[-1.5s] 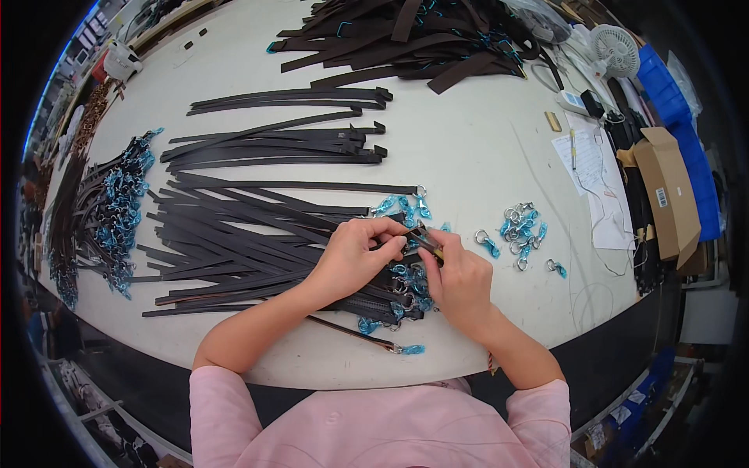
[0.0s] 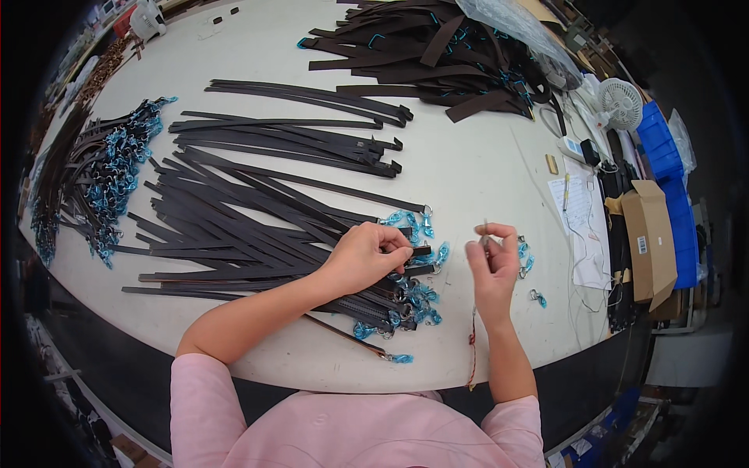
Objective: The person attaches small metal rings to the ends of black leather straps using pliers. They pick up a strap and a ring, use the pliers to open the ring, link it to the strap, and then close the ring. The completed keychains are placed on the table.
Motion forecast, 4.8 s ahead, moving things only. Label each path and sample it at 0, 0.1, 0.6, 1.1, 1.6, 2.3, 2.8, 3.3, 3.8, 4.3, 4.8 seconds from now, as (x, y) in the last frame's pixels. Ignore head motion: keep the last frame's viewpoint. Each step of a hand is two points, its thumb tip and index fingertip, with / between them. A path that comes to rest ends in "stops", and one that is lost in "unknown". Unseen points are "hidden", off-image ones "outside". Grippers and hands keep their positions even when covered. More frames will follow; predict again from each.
small metal thread snips: (486, 241) (459, 255) (442, 260) (450, 259) (447, 250) (449, 248) (527, 252) (449, 271) (489, 277) (437, 265) (445, 271)
black leather strap: (414, 252) (416, 251) (412, 254) (407, 242) (401, 231) (399, 232) (405, 238) (410, 264) stops
left hand: (407, 256)/(406, 257) (407, 256)/(406, 257) (406, 259)/(410, 254) (400, 254)/(416, 236) (398, 256)/(415, 237) (404, 257)/(412, 244) (398, 241)/(400, 239) (409, 269)/(408, 268) (407, 268)/(406, 267) stops
right hand: (472, 245)/(476, 235) (447, 255)/(452, 243) (425, 249)/(428, 245) (422, 257)/(419, 251) (419, 249)/(417, 249) (417, 250)/(424, 255) (492, 252)/(491, 255) (419, 272)/(420, 255) (465, 277)/(465, 290) (426, 256)/(430, 261) (422, 272)/(422, 260)

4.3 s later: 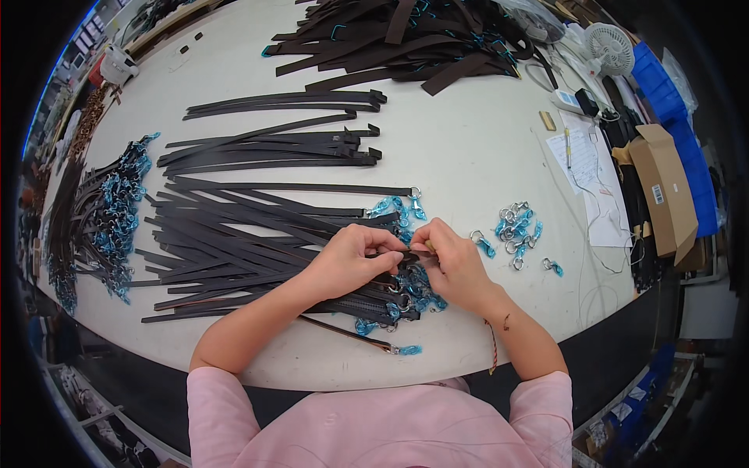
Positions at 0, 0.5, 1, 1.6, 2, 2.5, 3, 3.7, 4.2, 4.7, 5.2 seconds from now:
small metal thread snips: (431, 248) (440, 253) (487, 239) (420, 263) (450, 250) (421, 257) (442, 273) (424, 254) (414, 249) stops
right hand: (418, 241)/(423, 246) (417, 258)/(413, 246) (448, 242)/(457, 257) (418, 254)/(420, 245) (427, 253)/(426, 244) (422, 247)/(423, 239) (423, 263)/(420, 246) (429, 259)/(437, 252) (411, 259)/(428, 259) (411, 255)/(427, 258) (413, 256)/(425, 254)

